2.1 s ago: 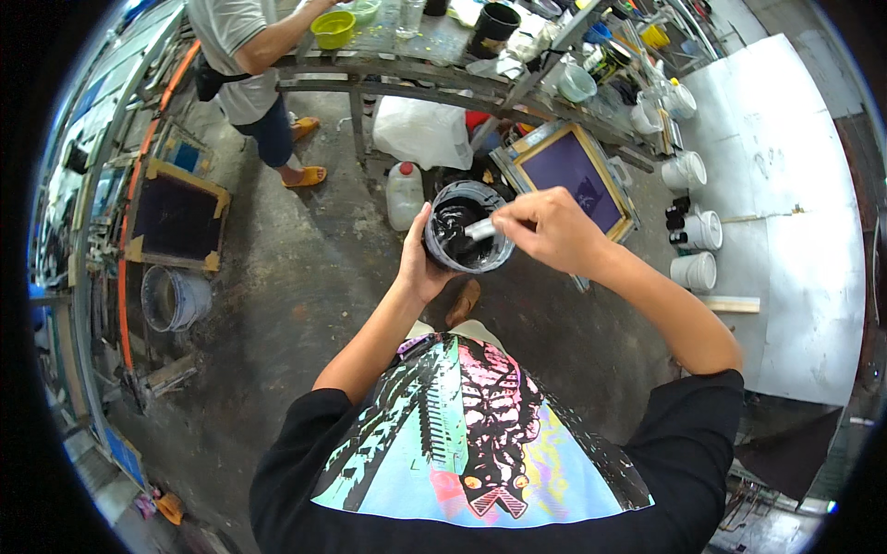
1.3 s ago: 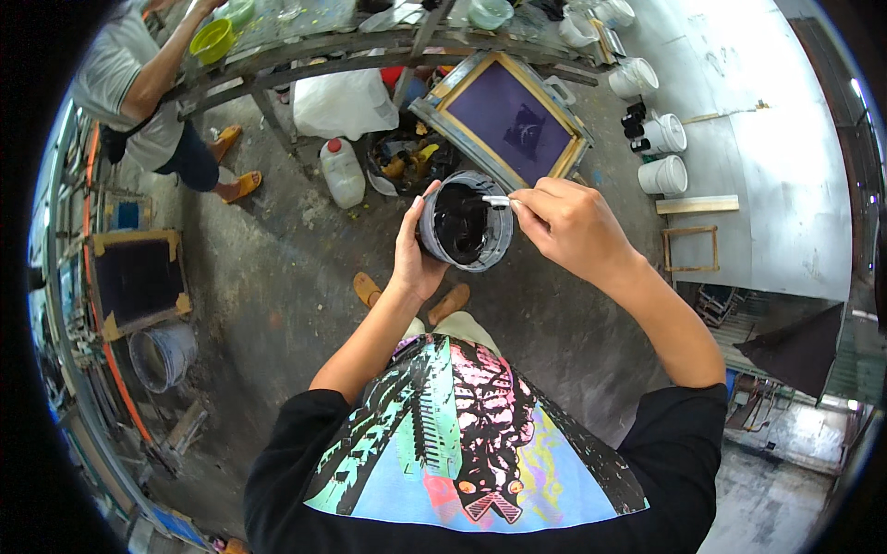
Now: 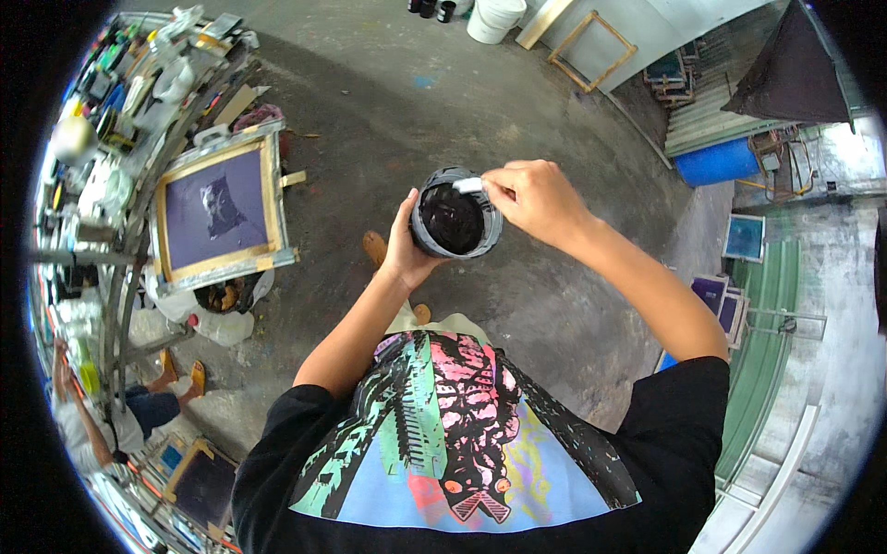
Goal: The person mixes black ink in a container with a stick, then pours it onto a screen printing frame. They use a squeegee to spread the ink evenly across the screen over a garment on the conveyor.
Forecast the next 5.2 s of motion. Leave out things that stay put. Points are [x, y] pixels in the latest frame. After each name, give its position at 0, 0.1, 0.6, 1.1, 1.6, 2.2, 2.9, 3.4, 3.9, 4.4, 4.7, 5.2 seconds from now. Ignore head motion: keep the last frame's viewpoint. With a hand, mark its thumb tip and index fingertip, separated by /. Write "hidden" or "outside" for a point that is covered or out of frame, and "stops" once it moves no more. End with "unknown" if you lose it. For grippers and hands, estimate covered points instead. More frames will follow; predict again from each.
plastic tub of black ink: [456, 215] [444, 207] [440, 209] [462, 209] [272, 336] [277, 370] [318, 381] [300, 312] [325, 301] stops
flat stirring stick: [468, 186] [473, 184] [448, 227] [429, 171] [239, 329] [244, 378] [290, 391] [269, 315] [292, 285] [299, 283] stops
clear bottle with yellow cap: outside outside outside outside outside outside outside [245, 203] [305, 318] [304, 341] [296, 377] [281, 361]
clear plastic tub with brownish residue and spatula: hidden hidden hidden [151, 236] [151, 236] [256, 224] [233, 257] [232, 275] stops
left hand: [408, 190]/[447, 188] [395, 187]/[435, 182] [395, 197]/[439, 192] [398, 197]/[447, 179] [252, 361]/[259, 316] [267, 407]/[256, 352] [314, 416]/[298, 370] [291, 355]/[286, 311] [295, 336]/[298, 298] [302, 337]/[300, 298] stops
right hand: [489, 191]/[498, 193] [487, 196]/[499, 198] [478, 228]/[480, 222] [456, 213]/[448, 169] outside [273, 212]/[276, 178] [284, 279]/[256, 261] [278, 177]/[269, 146] [361, 256]/[323, 207] [361, 244]/[335, 215] [358, 264]/[326, 230] [346, 257]/[312, 218]

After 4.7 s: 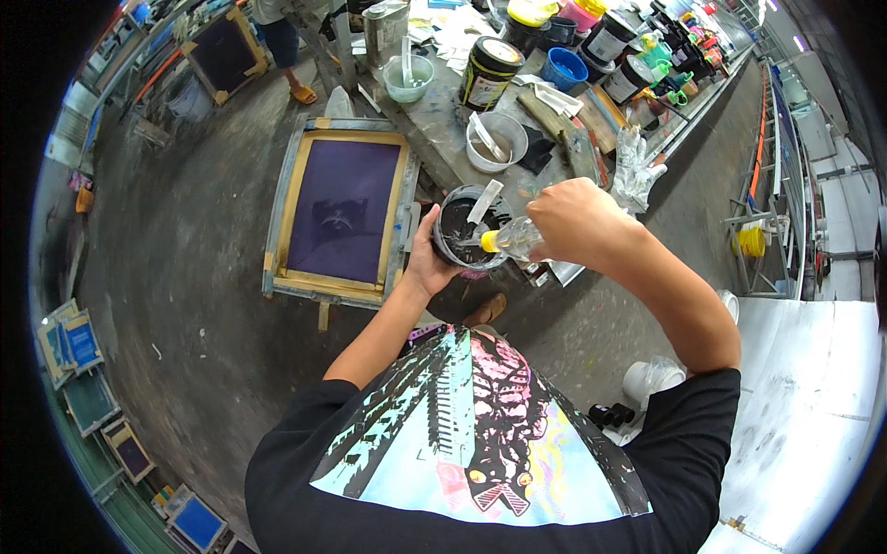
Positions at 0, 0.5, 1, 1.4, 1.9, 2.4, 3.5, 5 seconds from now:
plastic tub of black ink: [473, 227] [471, 229] [443, 213] [436, 225] [457, 235] [465, 251] [425, 201] [426, 208]
flat stirring stick: [484, 202] [482, 203] [451, 187] [441, 200] [468, 243] [470, 227] [466, 168] [464, 176]
clear bottle with yellow cap: [524, 238] [532, 220] [571, 166] [636, 177] stops
left hand: [435, 206]/[470, 205] [432, 206]/[466, 205] [402, 199]/[437, 194] [393, 215]/[428, 207] [420, 213]/[455, 211] [431, 215]/[468, 214] [399, 180]/[456, 186] [400, 181]/[462, 190]
right hand: [540, 261]/[560, 232] [538, 249]/[556, 215] [557, 177]/[573, 157] [542, 176]/[573, 168] [474, 247]/[470, 232] [493, 244]/[480, 225] [555, 207]/[566, 173] [609, 306]/[614, 273]

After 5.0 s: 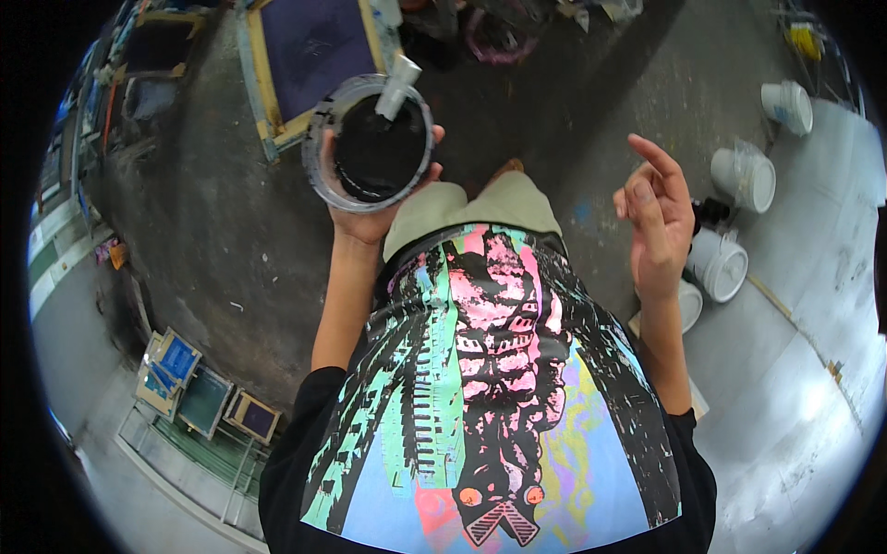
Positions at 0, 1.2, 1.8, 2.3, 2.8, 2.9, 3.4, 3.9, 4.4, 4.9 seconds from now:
plastic tub of black ink: [370, 144] [444, 136] [426, 125] [443, 124] [449, 113] [451, 113] [443, 108] [441, 121] [485, 123] [466, 130]
flat stirring stick: [396, 87] [470, 104] [447, 92] [457, 93] [463, 83] [479, 91] [472, 77] [469, 92] [500, 96] [476, 103]
left hand: [324, 135]/[404, 102] [395, 123]/[442, 105] [385, 121]/[426, 99] [382, 125]/[432, 99] [389, 124]/[437, 98] [393, 124]/[436, 100] [369, 127]/[433, 97] [400, 141]/[435, 117] [459, 141]/[464, 130] [432, 146]/[447, 133]
right hand: [640, 185]/[634, 136] [496, 109]/[484, 99] [466, 85]/[458, 80] [476, 77]/[468, 72] [490, 74]/[479, 67] [495, 77]/[487, 72] [494, 69]/[486, 65] [491, 85]/[482, 79] [523, 103]/[504, 89] [504, 110]/[485, 98]

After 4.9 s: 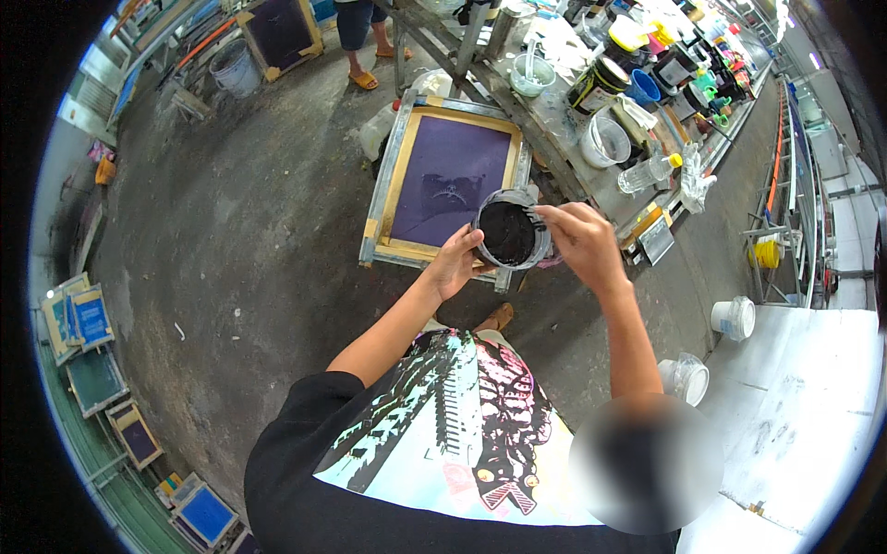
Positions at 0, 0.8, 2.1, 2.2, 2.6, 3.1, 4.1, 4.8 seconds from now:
plastic tub of black ink: [510, 230] [511, 229] [496, 203] [497, 204] [482, 201] [485, 212] [493, 204] [458, 226]
flat stirring stick: [534, 212] [517, 256] [530, 206] [508, 214] [499, 210] [490, 203] [518, 181] [466, 196]
left hand: [482, 230]/[493, 226] [476, 226]/[492, 225] [470, 210]/[489, 207] [472, 210]/[490, 208] [460, 208]/[477, 203] [462, 217]/[477, 214] [466, 211]/[473, 210] [428, 239]/[445, 229]
right hand: [550, 226]/[542, 211] [546, 266]/[529, 255] [540, 207]/[537, 202] [522, 207]/[517, 202] [510, 206]/[506, 203] [505, 202]/[502, 199] [521, 189]/[520, 183] [614, 173]/[643, 177]

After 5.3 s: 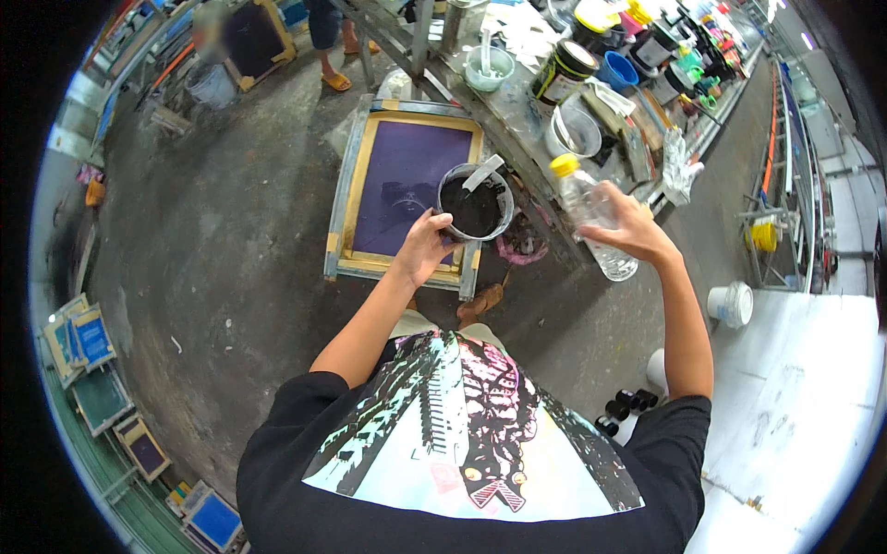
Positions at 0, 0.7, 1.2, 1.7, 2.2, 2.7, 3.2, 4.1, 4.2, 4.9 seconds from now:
plastic tub of black ink: [474, 202] [490, 215] [495, 209] [520, 192] [462, 205] [475, 211] [482, 214] [471, 210] [464, 201] [433, 191]
flat stirring stick: [482, 173] [507, 199] [513, 195] [538, 179] [478, 187] [488, 197] [490, 190] [486, 190] [500, 195] [444, 175]
clear bottle with yellow cap: [593, 216] [549, 214] [557, 213] [594, 207] [604, 164] [625, 145] stops
left hand: [444, 218]/[455, 208] [467, 230]/[469, 220] [471, 223]/[477, 213] [492, 204]/[504, 200] [435, 220]/[449, 213] [447, 224]/[457, 213] [453, 225]/[464, 218] [440, 221]/[457, 218] [435, 215]/[454, 212] [408, 205]/[423, 196]
right hand: [581, 233]/[597, 197] [556, 233]/[553, 212] [564, 236]/[571, 210] [594, 228]/[595, 188] [590, 161]/[613, 157] [502, 186]/[507, 172] [506, 199]/[498, 188] [503, 197]/[498, 187] [511, 193]/[505, 186] [455, 182]/[451, 173]

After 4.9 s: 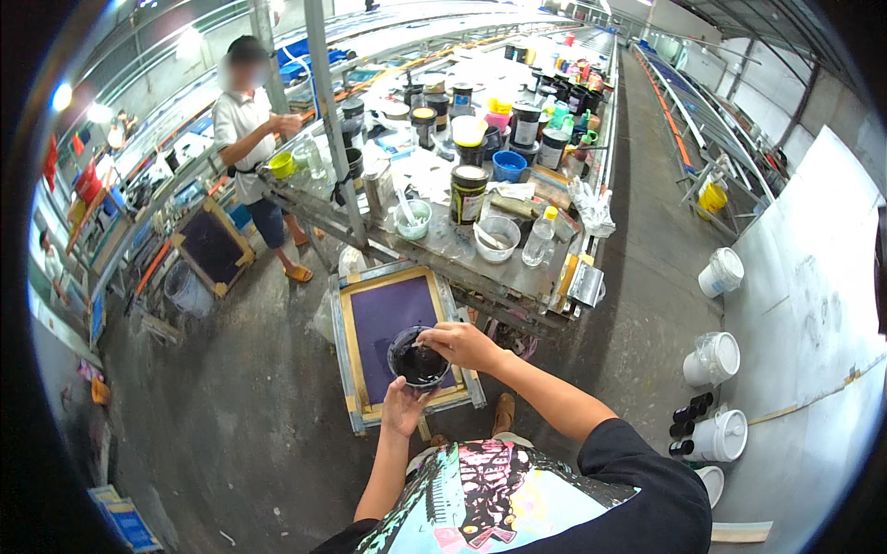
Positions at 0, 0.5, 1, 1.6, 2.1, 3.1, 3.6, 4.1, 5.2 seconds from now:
plastic tub of black ink: [419, 359] [416, 358] [412, 361] [424, 369] [425, 367] [437, 377] [435, 365] stops
flat stirring stick: [419, 343] [419, 330] [431, 342] [419, 364] [425, 343] [450, 377] [435, 349] [453, 351] [453, 360]
left hand: [401, 378]/[413, 366] [398, 378]/[410, 366] [398, 383]/[409, 370] [408, 392]/[417, 380] [412, 390]/[416, 376] [424, 401]/[427, 387] [420, 388]/[423, 374] stops
right hand: [430, 346]/[424, 340] [431, 334]/[427, 328] [432, 343]/[427, 337] [430, 362]/[424, 356] [439, 348]/[433, 342] [456, 373]/[452, 370] [449, 351]/[441, 346] [462, 351]/[456, 346] [471, 363]/[461, 358]

